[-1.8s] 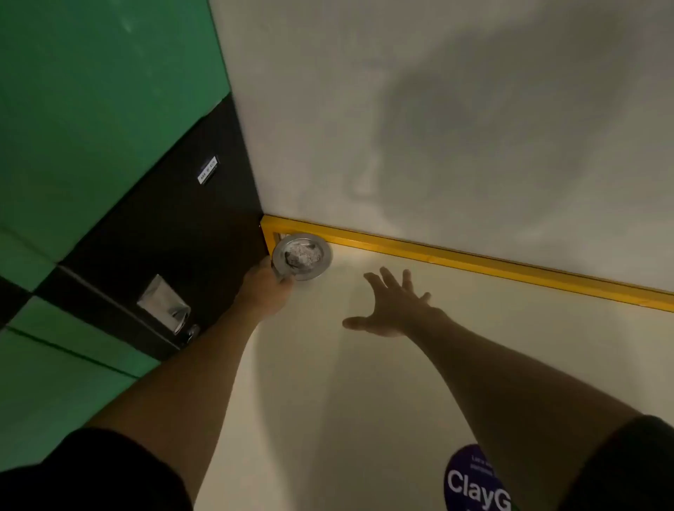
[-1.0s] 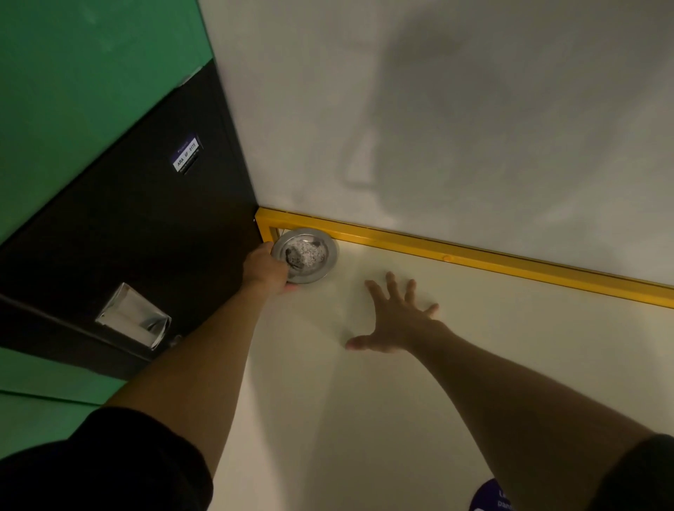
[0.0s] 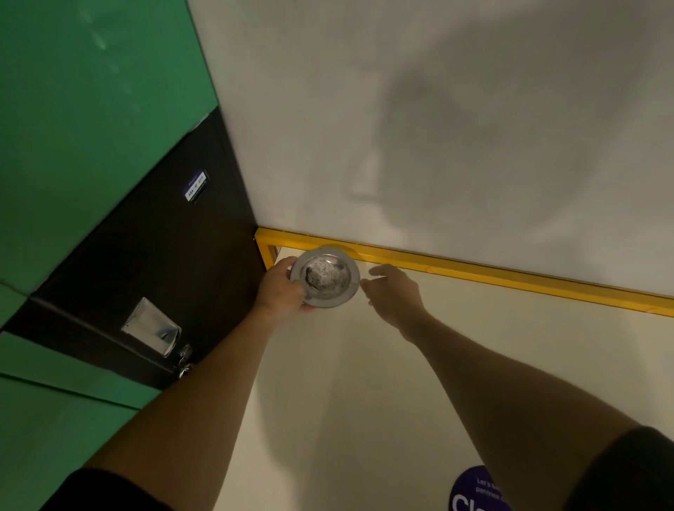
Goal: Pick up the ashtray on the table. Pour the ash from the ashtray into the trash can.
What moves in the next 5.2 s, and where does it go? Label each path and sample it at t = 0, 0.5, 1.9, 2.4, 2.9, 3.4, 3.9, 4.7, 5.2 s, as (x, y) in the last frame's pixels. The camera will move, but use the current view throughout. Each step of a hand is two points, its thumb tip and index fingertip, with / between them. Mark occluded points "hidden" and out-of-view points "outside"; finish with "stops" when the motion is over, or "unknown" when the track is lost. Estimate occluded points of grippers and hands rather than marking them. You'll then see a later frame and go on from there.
round metal ashtray: (325, 277) (359, 280) outside outside outside outside outside outside outside
left hand: (305, 289)/(309, 265) (331, 288)/(341, 259) outside outside outside outside outside outside outside
right hand: (363, 279)/(371, 273) (403, 284)/(399, 280) outside outside outside outside outside outside outside

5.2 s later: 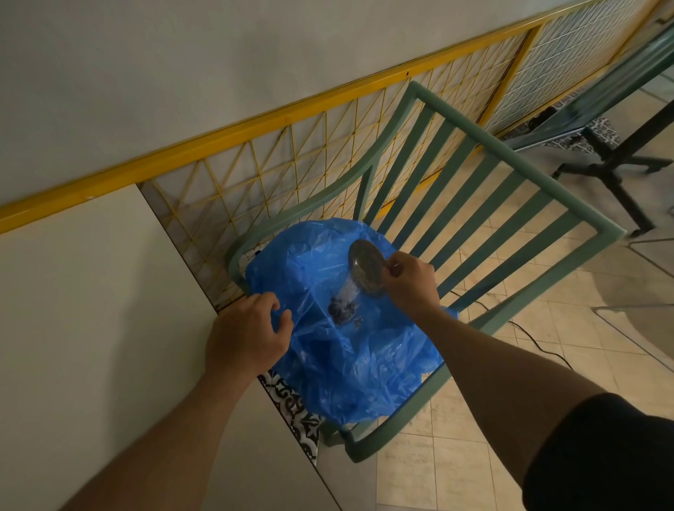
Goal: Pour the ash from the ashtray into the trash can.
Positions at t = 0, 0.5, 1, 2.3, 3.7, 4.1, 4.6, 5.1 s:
round metal ashtray: (368, 267) (364, 265) (361, 264) (365, 266) (361, 252) (368, 266) (380, 263) (392, 254)
right hand: (389, 271)/(384, 274) (385, 268)/(384, 277) (380, 266)/(381, 274) (384, 273)/(384, 283) (381, 265)/(380, 269) (388, 270)/(389, 282) (402, 274)/(400, 274) (414, 270)/(414, 273)

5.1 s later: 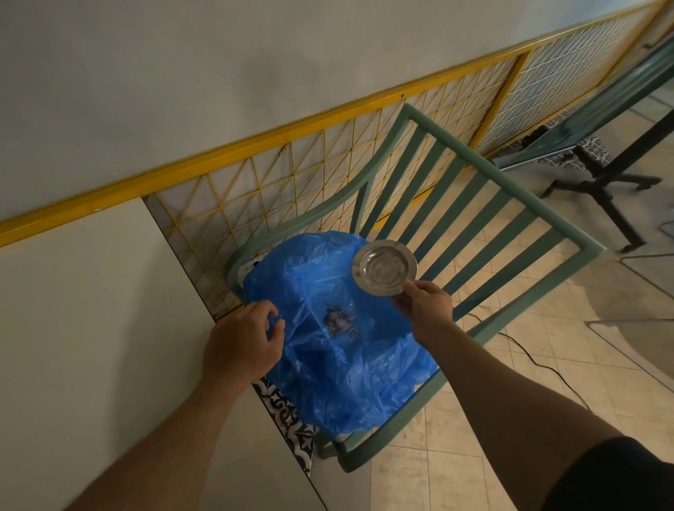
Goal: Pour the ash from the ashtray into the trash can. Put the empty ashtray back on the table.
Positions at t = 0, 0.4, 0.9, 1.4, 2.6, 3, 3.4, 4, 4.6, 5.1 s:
round metal ashtray: (384, 268) (387, 259) (312, 302) outside outside outside outside outside outside outside
left hand: (282, 320)/(277, 315) (283, 311)/(277, 301) (228, 338)/(231, 326) outside outside outside outside outside outside outside
right hand: (405, 283)/(405, 286) (411, 278)/(410, 280) (353, 316)/(348, 318) outside outside outside outside outside outside outside

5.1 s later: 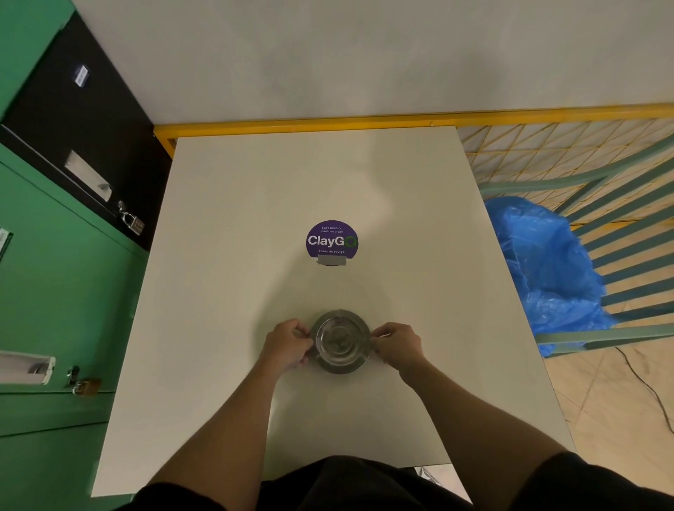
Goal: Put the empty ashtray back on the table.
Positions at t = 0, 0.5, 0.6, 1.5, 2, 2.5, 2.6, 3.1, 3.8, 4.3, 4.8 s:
round metal ashtray: (340, 340) (340, 340) (340, 341) (337, 293) (333, 247) stops
left hand: (308, 343)/(309, 338) (307, 341)/(306, 337) (308, 342)/(307, 337) (307, 294)/(307, 289) (307, 249)/(307, 245) (306, 243)/(307, 237) (307, 243)/(308, 238) (305, 243)/(305, 239) (305, 245)/(306, 240) (295, 241)/(297, 239) (299, 253)/(301, 232)
right hand: (368, 341)/(370, 340) (370, 340)/(371, 340) (369, 342)/(370, 341) (362, 291)/(363, 289) (360, 248)/(357, 244) (360, 241)/(358, 237) (361, 241)/(358, 237) (362, 241)/(358, 237) (359, 242)/(358, 239) (367, 238)/(365, 236) (366, 257)/(368, 228)

